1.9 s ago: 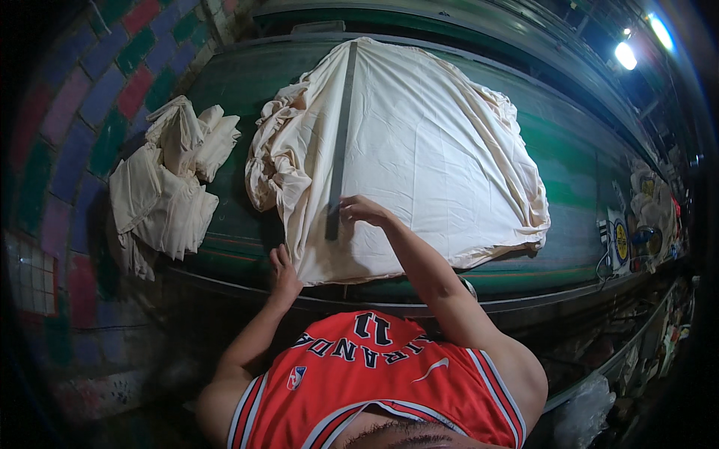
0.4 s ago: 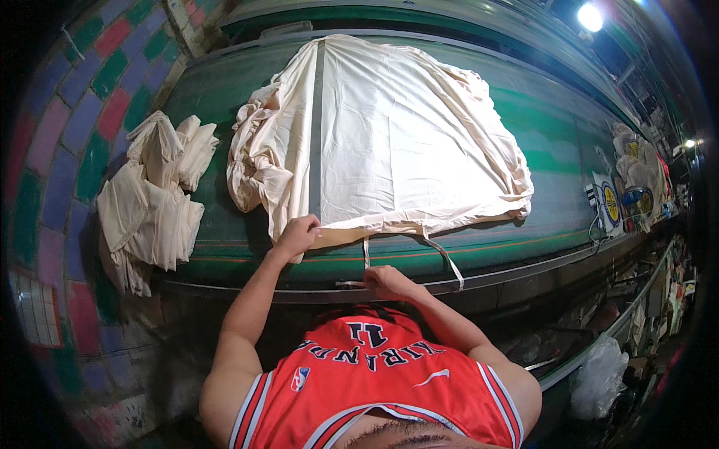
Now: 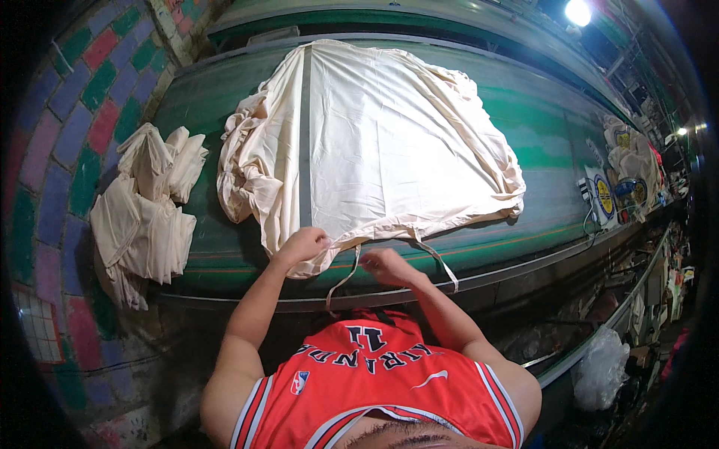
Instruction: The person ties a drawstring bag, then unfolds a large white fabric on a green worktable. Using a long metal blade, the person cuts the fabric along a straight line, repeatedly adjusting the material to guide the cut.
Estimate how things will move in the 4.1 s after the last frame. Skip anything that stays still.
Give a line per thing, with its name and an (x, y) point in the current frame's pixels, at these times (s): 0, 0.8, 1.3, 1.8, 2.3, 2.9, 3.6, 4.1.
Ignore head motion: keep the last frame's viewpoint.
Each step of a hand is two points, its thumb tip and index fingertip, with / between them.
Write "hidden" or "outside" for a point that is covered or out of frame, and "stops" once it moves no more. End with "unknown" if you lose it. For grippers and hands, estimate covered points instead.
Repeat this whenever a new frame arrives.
large white fabric with drawstrings: (371, 152) (400, 141) (401, 134) (408, 131) (424, 122) (380, 138) (376, 122) (363, 123)
long flat metal blade: (304, 135) (320, 127) (361, 108) (412, 96) (420, 102) (345, 124) (330, 96) (330, 96)
left hand: (328, 243)/(325, 236) (321, 186)/(314, 190) (384, 199)/(378, 205) (420, 196)/(410, 194) (431, 188)/(420, 185) (359, 224)/(348, 219) (366, 108)/(363, 98) (341, 76)/(339, 75)
right hand: (367, 268)/(363, 264) (440, 215)/(439, 216) (476, 143)/(476, 145) (489, 104)/(491, 102) (461, 108)/(459, 103) (424, 108)/(428, 101) (385, 158)/(381, 159) (390, 108)/(387, 104)

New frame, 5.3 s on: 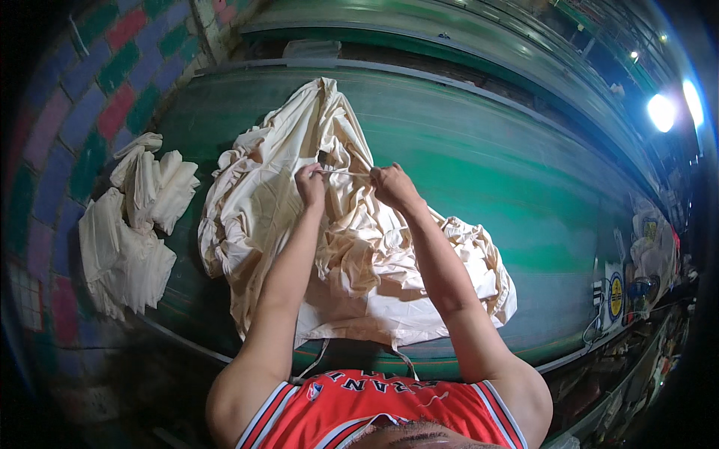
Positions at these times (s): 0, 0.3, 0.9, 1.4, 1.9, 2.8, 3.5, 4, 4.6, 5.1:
large white fabric with drawstrings: (343, 230) (357, 253) (349, 256) (352, 282) (341, 291) (348, 279) (453, 259) (447, 283) (419, 284) (378, 283)
long flat metal blade: (321, 158) (321, 158) (321, 158) (321, 158) (321, 158) (321, 158) (321, 158) (321, 158) (321, 158) (304, 257)
left hand: (320, 172)/(319, 168) (374, 192)/(360, 172) (342, 186)/(347, 167) (362, 177)/(382, 178) (206, 223)/(216, 210) (342, 299)/(339, 285) (559, 250)/(572, 212) (434, 371)/(431, 362) (359, 330)/(354, 325) (302, 331)/(284, 309)
right hand: (374, 177)/(376, 174) (360, 192)/(357, 174) (392, 174)/(391, 172) (385, 190)/(383, 142) (417, 258)/(420, 255) (410, 322)/(411, 319) (558, 293)/(555, 290) (501, 318)/(500, 315) (434, 334)/(436, 331) (295, 379)/(301, 378)

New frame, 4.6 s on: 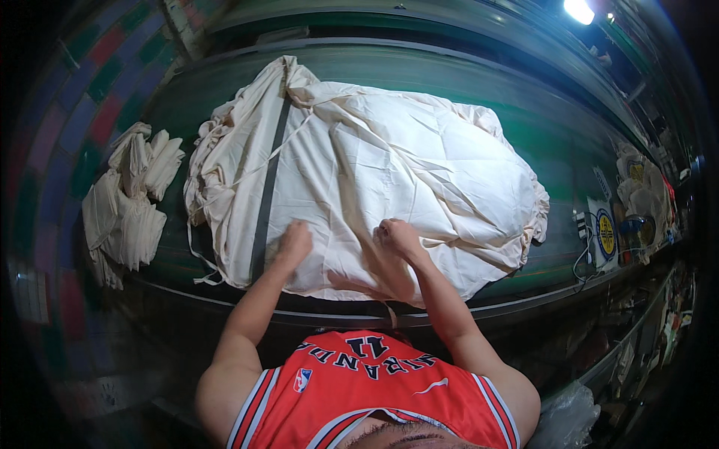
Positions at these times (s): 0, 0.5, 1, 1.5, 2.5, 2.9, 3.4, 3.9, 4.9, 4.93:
large white fabric with drawstrings: (359, 185) (321, 186) (305, 186) (308, 184) (308, 182) (311, 182) (313, 178) (317, 176) stops
long flat metal blade: (270, 185) (258, 188) (276, 190) (282, 196) (304, 195) (311, 175) (317, 158) (332, 162) (336, 148) (337, 150)
left hand: (309, 233)/(304, 230) (260, 241)/(246, 225) (257, 226)/(257, 209) (264, 232)/(259, 213) (268, 234)/(263, 215) (267, 236)/(262, 218) (269, 235)/(265, 217) (269, 234)/(264, 215) (277, 235)/(274, 219) (281, 240)/(278, 223)
right hand: (380, 231)/(384, 231) (248, 281)/(257, 284) (281, 280)/(283, 284) (284, 292)/(285, 299) (304, 307)/(304, 313) (305, 268)/(305, 277) (307, 212)/(306, 222) (327, 268)/(327, 276) (329, 213)/(332, 221) (330, 218)/(332, 226)

